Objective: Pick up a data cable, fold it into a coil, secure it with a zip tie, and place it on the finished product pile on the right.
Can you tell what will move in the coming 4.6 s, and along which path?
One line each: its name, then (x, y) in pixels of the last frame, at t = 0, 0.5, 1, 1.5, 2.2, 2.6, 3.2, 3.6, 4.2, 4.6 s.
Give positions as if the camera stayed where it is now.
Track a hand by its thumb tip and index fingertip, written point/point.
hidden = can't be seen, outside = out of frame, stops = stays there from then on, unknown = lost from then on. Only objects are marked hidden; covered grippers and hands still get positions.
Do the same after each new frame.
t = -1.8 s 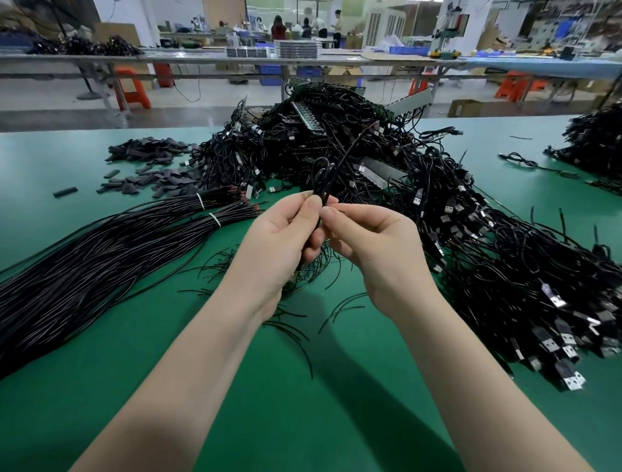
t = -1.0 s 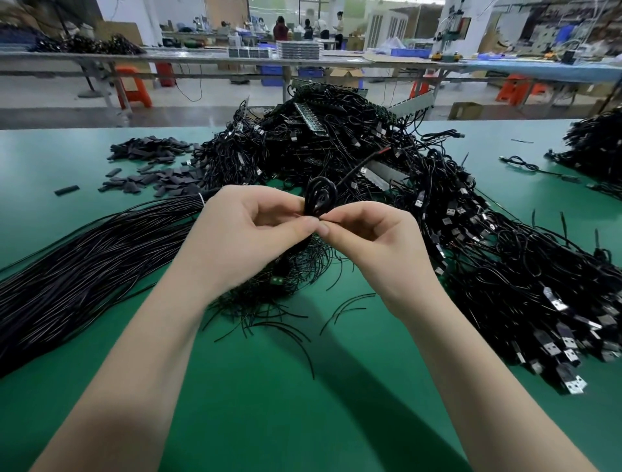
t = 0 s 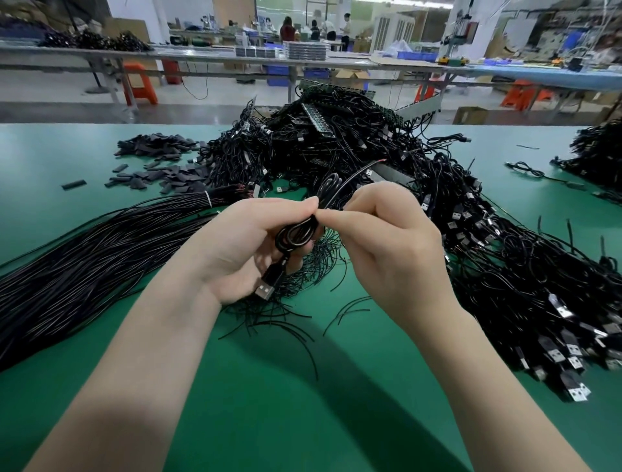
black USB cable: (311, 220) (321, 205) (325, 197) (325, 199) (332, 194) (326, 206) (333, 204) (319, 209) (331, 194) (329, 202)
black twist tie: (317, 214) (332, 206) (334, 205) (332, 204) (331, 207) (335, 205) (333, 216) (327, 205) (331, 208) (329, 216)
left hand: (328, 207)/(327, 223) (331, 203)/(340, 200) (330, 210)/(339, 205) (336, 202)/(339, 205) (328, 203)/(345, 183) (338, 199)/(341, 199) (328, 209)/(343, 191) (331, 200)/(330, 211) (328, 202)/(332, 191) (330, 211)/(334, 196)
right hand: (346, 208)/(325, 198) (336, 205)/(358, 193) (334, 214)/(321, 218) (343, 209)/(337, 205) (336, 210)/(329, 209) (352, 204)/(345, 196) (328, 216)/(327, 218) (346, 208)/(337, 205) (329, 205)/(325, 217) (326, 210)/(328, 213)

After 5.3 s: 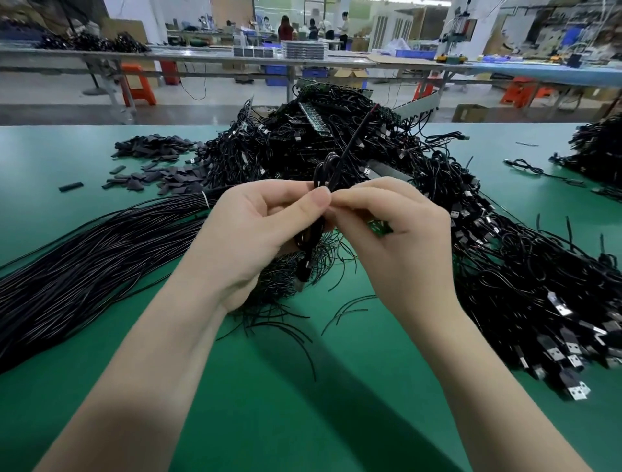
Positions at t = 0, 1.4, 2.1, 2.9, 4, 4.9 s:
black USB cable: (321, 206) (551, 261) hidden hidden hidden hidden
black USB cable: hidden hidden hidden (43, 244) (15, 266) (306, 258)
left hand: (332, 196)/(345, 198) (160, 267)/(166, 266) (88, 243)/(88, 255) (5, 247)/(23, 237) (30, 262)/(43, 271) (271, 128)/(321, 149)
right hand: (332, 200)/(326, 194) (557, 249)/(599, 246) (340, 284)/(343, 276) (233, 305)/(236, 240) (584, 97)/(574, 140) (276, 204)/(264, 230)

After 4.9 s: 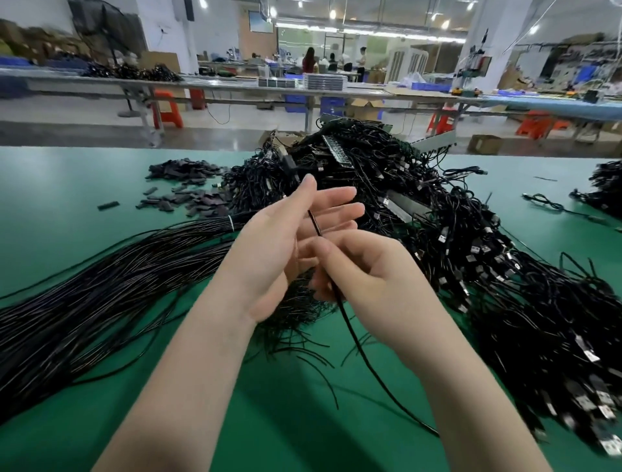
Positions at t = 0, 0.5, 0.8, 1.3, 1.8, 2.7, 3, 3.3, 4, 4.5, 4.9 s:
black USB cable: (337, 292) (314, 275) (332, 309) (328, 258) (335, 262) (319, 238) (341, 254) (342, 259) (348, 272) (320, 329) (301, 296)
left hand: (310, 173)/(354, 192) (343, 210)/(393, 252) unknown
right hand: (312, 241)/(299, 264) (302, 303)/(306, 332) (365, 261)/(380, 300) (330, 293)/(326, 336) (379, 240)/(348, 259) (330, 279)/(332, 314) (333, 272)/(337, 278) (325, 265)/(320, 282) (348, 273)/(340, 298) (326, 332)/(337, 354) (368, 295)/(370, 283)

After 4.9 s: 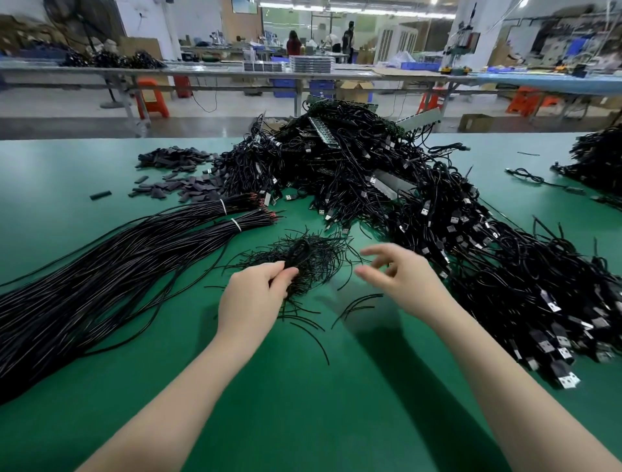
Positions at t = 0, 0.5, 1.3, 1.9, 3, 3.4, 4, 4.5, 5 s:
black USB cable: (292, 268) (304, 270) (305, 270) (301, 268) (312, 282) (320, 285) (333, 274) (306, 264) (303, 246)
black twist tie: hidden (334, 303) (327, 286) (327, 278) (313, 285) (320, 284) (335, 281) (315, 270) (309, 254)
left hand: (292, 264)/(288, 264) (306, 275)/(299, 278) (305, 275)/(297, 270) (304, 271)/(300, 266) (312, 283)/(310, 287) (321, 285)/(318, 287) (323, 280)/(333, 272) (306, 271)/(300, 260) (306, 254)/(318, 253)
right hand: (354, 263)/(355, 253) (334, 298)/(339, 295) (338, 281)/(334, 280) (341, 276)/(338, 272) (315, 286)/(314, 281) (319, 283)/(321, 273) (325, 274)/(334, 286) (318, 269)/(315, 280) (308, 261)/(306, 256)

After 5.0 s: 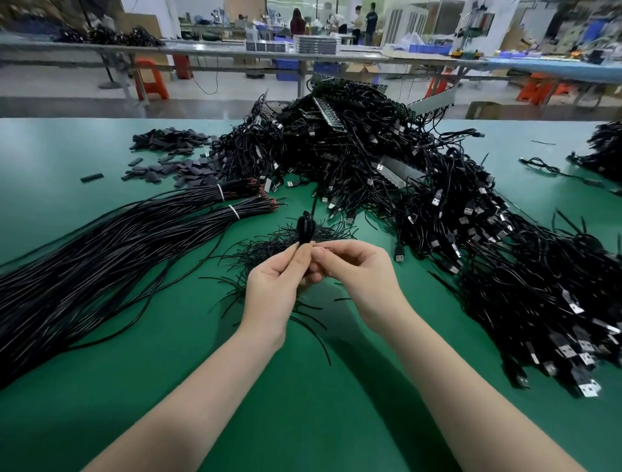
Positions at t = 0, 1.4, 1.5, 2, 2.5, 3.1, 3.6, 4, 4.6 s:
black USB cable: (305, 236) (300, 195) (303, 198) (303, 192) (297, 182) (297, 181) (292, 174) (305, 177) (310, 176)
black twist tie: (312, 245) (321, 194) (325, 194) (326, 193) (307, 186) (310, 191) (307, 191) (310, 200) (315, 204)
left hand: (309, 246)/(322, 244) (313, 205)/(323, 193) (320, 205)/(329, 192) (319, 196)/(325, 182) (310, 183)/(321, 185) (306, 180)/(318, 173) (305, 176)/(314, 157) (320, 188)/(322, 163) (321, 183)/(326, 161)
right hand: (311, 253)/(309, 248) (317, 202)/(305, 202) (319, 205)/(307, 204) (311, 200)/(313, 197) (316, 185)/(315, 184) (316, 193)/(318, 184) (311, 185)/(295, 213) (314, 198)/(304, 206) (314, 197)/(305, 205)

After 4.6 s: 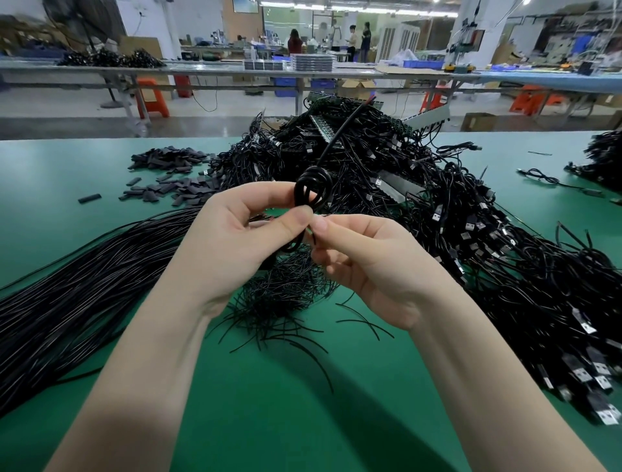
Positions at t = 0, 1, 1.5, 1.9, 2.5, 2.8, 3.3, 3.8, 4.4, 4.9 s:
black USB cable: (306, 202) (305, 194) (309, 197) (298, 197) (320, 194) (301, 208) (309, 190) (320, 198) (310, 209) (313, 198)
black twist tie: (312, 231) (314, 210) (326, 202) (311, 199) (322, 212) (311, 213) (315, 207) (321, 211) (323, 204) (318, 197)
left hand: (318, 210)/(323, 187) (306, 199)/(314, 176) (321, 201)/(324, 171) (308, 195)/(311, 183) (318, 203)/(319, 173) (311, 201)/(319, 196) (307, 199)/(312, 178) (323, 211)/(324, 182) (326, 192)/(330, 192) (316, 198)/(335, 193)
right hand: (312, 223)/(302, 232) (314, 209)/(309, 216) (311, 212)/(313, 216) (323, 199)/(317, 198) (316, 211)/(315, 218) (322, 214)/(316, 209) (320, 200)/(301, 212) (315, 210)/(309, 220) (335, 205)/(329, 206) (317, 205)/(316, 184)

